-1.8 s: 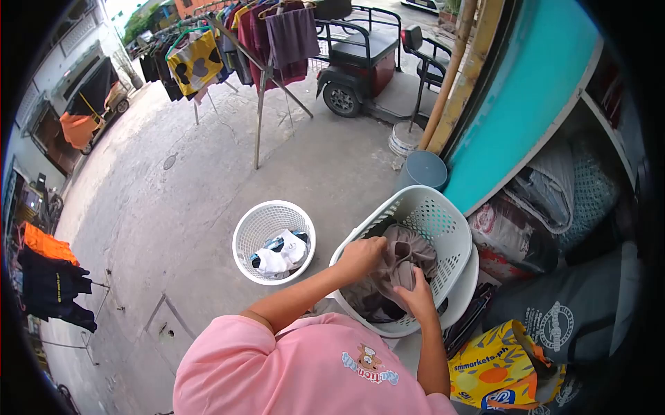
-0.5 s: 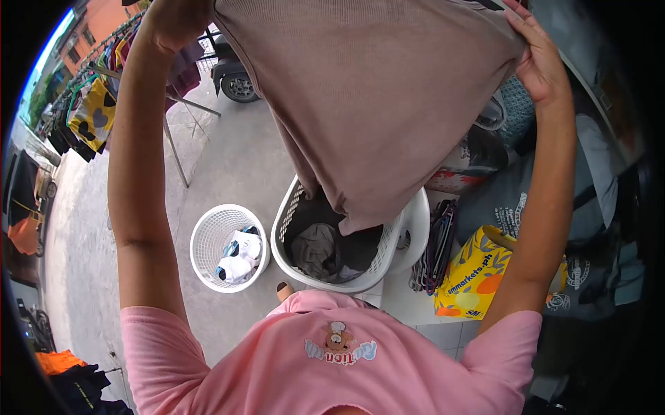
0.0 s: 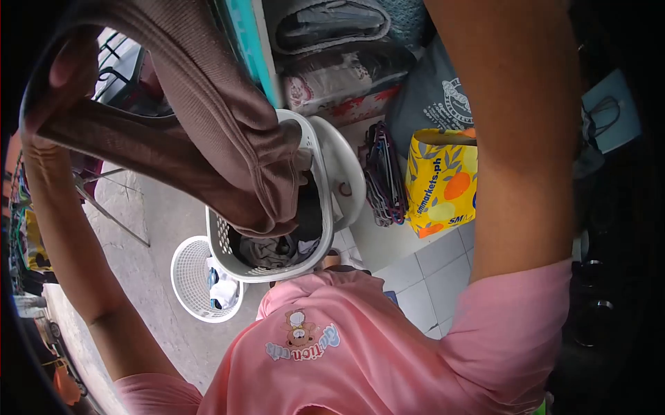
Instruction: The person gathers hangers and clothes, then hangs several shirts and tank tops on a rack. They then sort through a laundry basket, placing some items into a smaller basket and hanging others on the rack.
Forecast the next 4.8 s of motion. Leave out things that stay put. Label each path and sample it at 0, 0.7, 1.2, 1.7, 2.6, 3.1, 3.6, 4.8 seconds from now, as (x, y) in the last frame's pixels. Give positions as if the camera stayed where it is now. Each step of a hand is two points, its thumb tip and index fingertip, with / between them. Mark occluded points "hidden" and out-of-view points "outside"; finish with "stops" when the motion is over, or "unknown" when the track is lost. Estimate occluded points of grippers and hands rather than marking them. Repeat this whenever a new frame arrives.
brown ribbed tank top: (223, 142) (251, 187) (263, 210) (258, 207) (251, 207) (236, 212) (240, 202) (32, 219)
pink plastic hanger: (382, 171) (386, 161) (391, 146) (330, 169) (268, 101) (143, 165) (184, 193) hidden

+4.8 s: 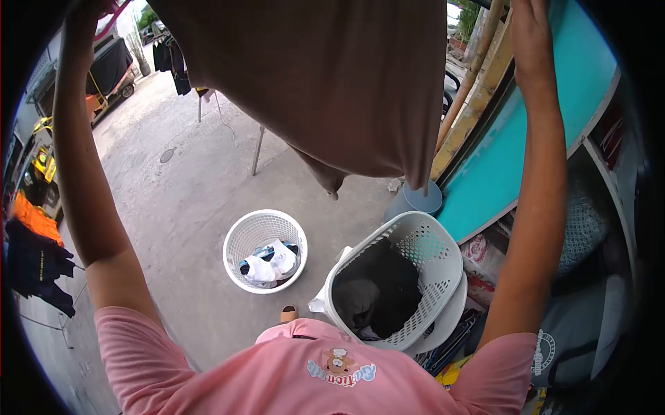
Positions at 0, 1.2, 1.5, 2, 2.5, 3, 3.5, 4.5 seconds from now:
brown ribbed tank top: (327, 83) (264, 221) (271, 249) (258, 244) (267, 262) (285, 269) (265, 269) (265, 269)
pink plastic hanger: (112, 19) (253, 169) (263, 220) (243, 193) (259, 234) (266, 244) (240, 228) hidden
black tank top with white print: (390, 285) hidden hidden hidden hidden hidden hidden (373, 286)
right hand: outside (242, 163)/(240, 163) (246, 209)/(247, 205) (222, 178)/(221, 173) (240, 211)/(238, 207) (259, 223)/(255, 215) (300, 249)/(299, 242) (490, 301)/(478, 290)

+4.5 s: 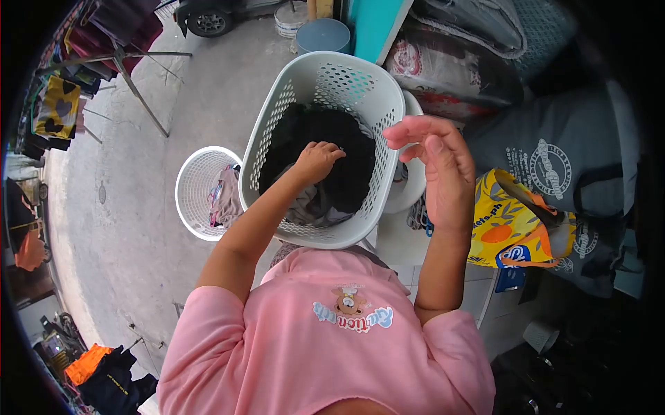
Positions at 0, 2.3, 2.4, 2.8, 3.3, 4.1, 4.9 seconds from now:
black tank top with white print: (322, 156) hidden (325, 40) (333, 164) (318, 168) (317, 173) (234, 104)
dark gray plastic hanger: hidden hidden hidden (436, 175) (440, 177) (377, 171) hidden

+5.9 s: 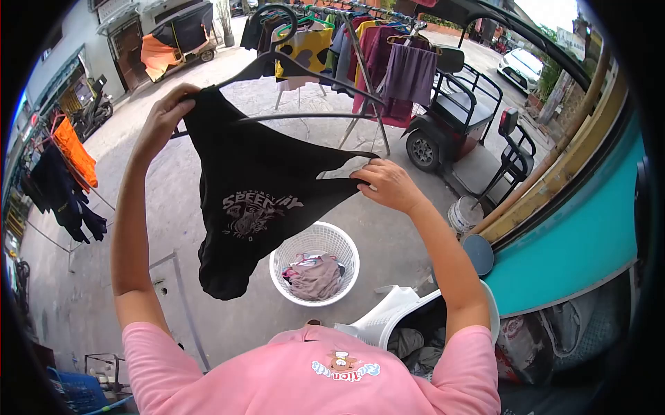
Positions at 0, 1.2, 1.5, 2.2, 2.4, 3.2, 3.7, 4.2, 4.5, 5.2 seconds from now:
black tank top with white print: (255, 192) (304, 216) (308, 215) (320, 267) (315, 270) (330, 280) (319, 277) stops
dark gray plastic hanger: (286, 78) (312, 140) (307, 148) (312, 234) (315, 241) (328, 268) (307, 259) stops
black garment: (434, 318) (434, 318) (434, 318) (434, 318) (434, 318) (434, 318) (434, 318) (434, 318) (432, 317) (535, 324)
left hand: (191, 101)/(198, 95) (243, 165)/(243, 159) (249, 180)/(249, 172) (281, 252)/(280, 248) (281, 255)/(280, 251) (300, 278)/(298, 272) (296, 252)/(291, 240) (443, 309)/(446, 302) (436, 334)/(433, 325) (505, 327)/(512, 289)
right hand: (362, 186)/(359, 180) (368, 157)/(367, 152) (356, 161)/(357, 155) (409, 251)/(408, 246) (423, 283)/(422, 278) (397, 315)/(398, 308) (428, 328)/(430, 322) (476, 401)/(477, 397) (479, 391)/(480, 387) (570, 299)/(571, 289)

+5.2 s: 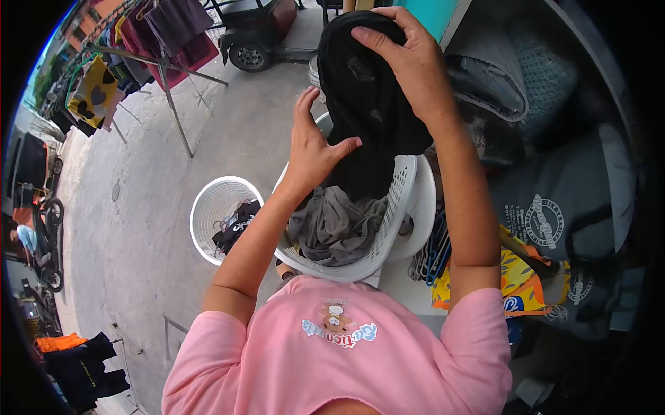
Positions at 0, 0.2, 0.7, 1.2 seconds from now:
black garment: (366, 99) (377, 89) (314, 166) (363, 118)
left hand: (354, 135)/(313, 92) (325, 128)/(309, 112) (307, 117)/(324, 119) (329, 181)/(332, 158)
right hand: (364, 23)/(367, 16) (423, 21)/(423, 14) (318, 162)/(326, 134) (405, 54)/(384, 40)

